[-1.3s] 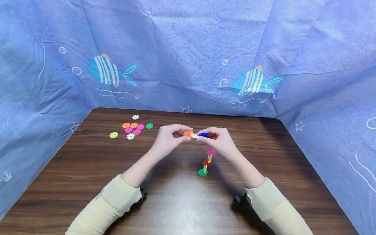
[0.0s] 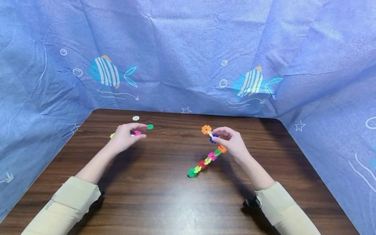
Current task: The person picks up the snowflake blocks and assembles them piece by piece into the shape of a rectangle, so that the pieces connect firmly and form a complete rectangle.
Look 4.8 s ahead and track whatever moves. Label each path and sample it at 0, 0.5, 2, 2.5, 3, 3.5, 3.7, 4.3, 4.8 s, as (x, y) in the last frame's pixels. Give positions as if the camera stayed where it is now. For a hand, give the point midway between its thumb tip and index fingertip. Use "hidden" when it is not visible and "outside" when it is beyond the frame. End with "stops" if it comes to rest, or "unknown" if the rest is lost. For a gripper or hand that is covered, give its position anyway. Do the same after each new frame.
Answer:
multicolored snowflake block assembly: (218, 152) (210, 155) (208, 160) (208, 161) (206, 162) (205, 160) (204, 158) stops
orange snowflake block: (206, 130) (212, 132) (216, 138) (216, 139) (215, 139) (215, 138) (214, 138) (212, 140) (211, 141)
white snowflake block: (131, 137) (131, 137) (130, 138) (130, 137) (141, 133) (159, 131) (166, 130) (188, 134) (201, 140)
left hand: (146, 132) (135, 134) (130, 139) (130, 136) (140, 131) (157, 128) (165, 128) (186, 132) (199, 138)
right hand: (212, 136) (215, 139) (218, 145) (217, 141) (217, 139) (216, 139) (216, 139) (214, 140) (212, 142)

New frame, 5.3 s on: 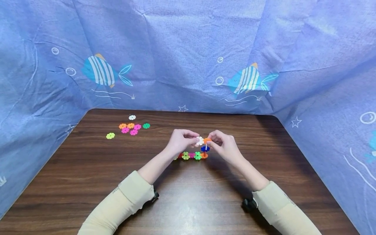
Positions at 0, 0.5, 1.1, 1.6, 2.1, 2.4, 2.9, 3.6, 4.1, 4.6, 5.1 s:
lime green snowflake block: (110, 136) (110, 136) (110, 136) (110, 136) (110, 136) (110, 136) (110, 136) (110, 136) (110, 138) (114, 136) (123, 130)
left hand: (199, 139) (200, 139) (200, 139) (187, 135) (157, 131) (137, 129) (116, 131) (110, 135) (111, 139) (116, 137) (125, 130)

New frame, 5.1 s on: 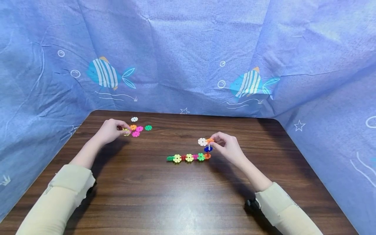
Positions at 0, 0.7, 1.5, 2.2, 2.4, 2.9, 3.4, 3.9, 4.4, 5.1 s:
lime green snowflake block: (126, 132) (146, 129) (177, 134) (193, 141) (196, 141) (198, 142) stops
left hand: (128, 132) (147, 128) (174, 133) (191, 140) (194, 142) (197, 142) (197, 143) (198, 143) (197, 142) (182, 138)

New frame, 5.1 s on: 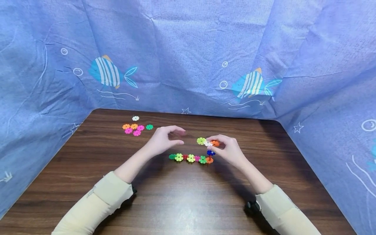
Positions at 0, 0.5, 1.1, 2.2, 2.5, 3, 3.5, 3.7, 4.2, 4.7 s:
pink snowflake block: (137, 133) (137, 133) (137, 133) (137, 136) (142, 133) (151, 129) (168, 128) (176, 131) (187, 138) (193, 141)
left hand: (184, 138) (155, 130) (138, 132) (139, 137) (144, 134) (153, 130) (170, 127) (176, 129) (187, 136) (194, 139)

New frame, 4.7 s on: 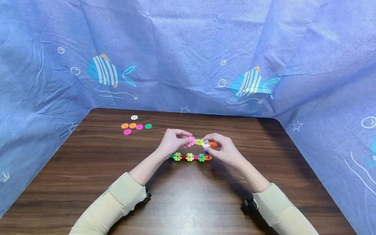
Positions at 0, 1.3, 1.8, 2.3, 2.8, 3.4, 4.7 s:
left hand: (193, 138) (196, 142) (191, 137) (175, 129) (160, 122) (152, 124) (151, 133)

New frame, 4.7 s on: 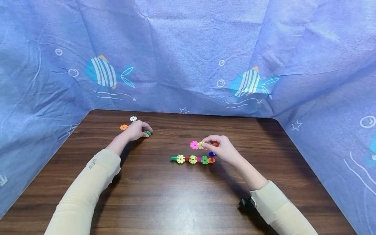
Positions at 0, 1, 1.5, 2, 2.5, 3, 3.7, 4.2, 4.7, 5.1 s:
dark green snowflake block: (147, 133) (164, 134) (179, 139) (186, 141) (187, 143) (187, 143) (189, 143) (188, 145) (190, 145) (192, 144)
left hand: (150, 134) (165, 133) (179, 139) (186, 142) (187, 144) (188, 145) (190, 146) (187, 145) (163, 135) (140, 130)
right hand: (202, 146) (201, 144) (201, 144) (201, 144) (200, 145) (197, 147) (195, 150) (195, 150) (197, 149) (200, 148)

